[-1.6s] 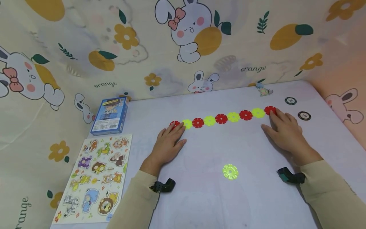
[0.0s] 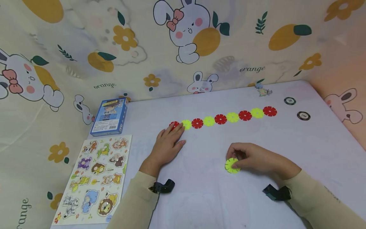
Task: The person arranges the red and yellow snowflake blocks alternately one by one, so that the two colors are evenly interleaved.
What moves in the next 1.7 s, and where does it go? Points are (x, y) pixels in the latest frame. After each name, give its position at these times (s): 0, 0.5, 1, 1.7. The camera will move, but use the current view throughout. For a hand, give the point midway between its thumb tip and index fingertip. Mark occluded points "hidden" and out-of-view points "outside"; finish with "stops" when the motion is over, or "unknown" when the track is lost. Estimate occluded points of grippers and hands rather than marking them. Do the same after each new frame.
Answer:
yellow snowflake block: (232, 165) (263, 114) (286, 110) (283, 110)
right hand: (233, 162) (269, 116) (286, 111) (277, 121)

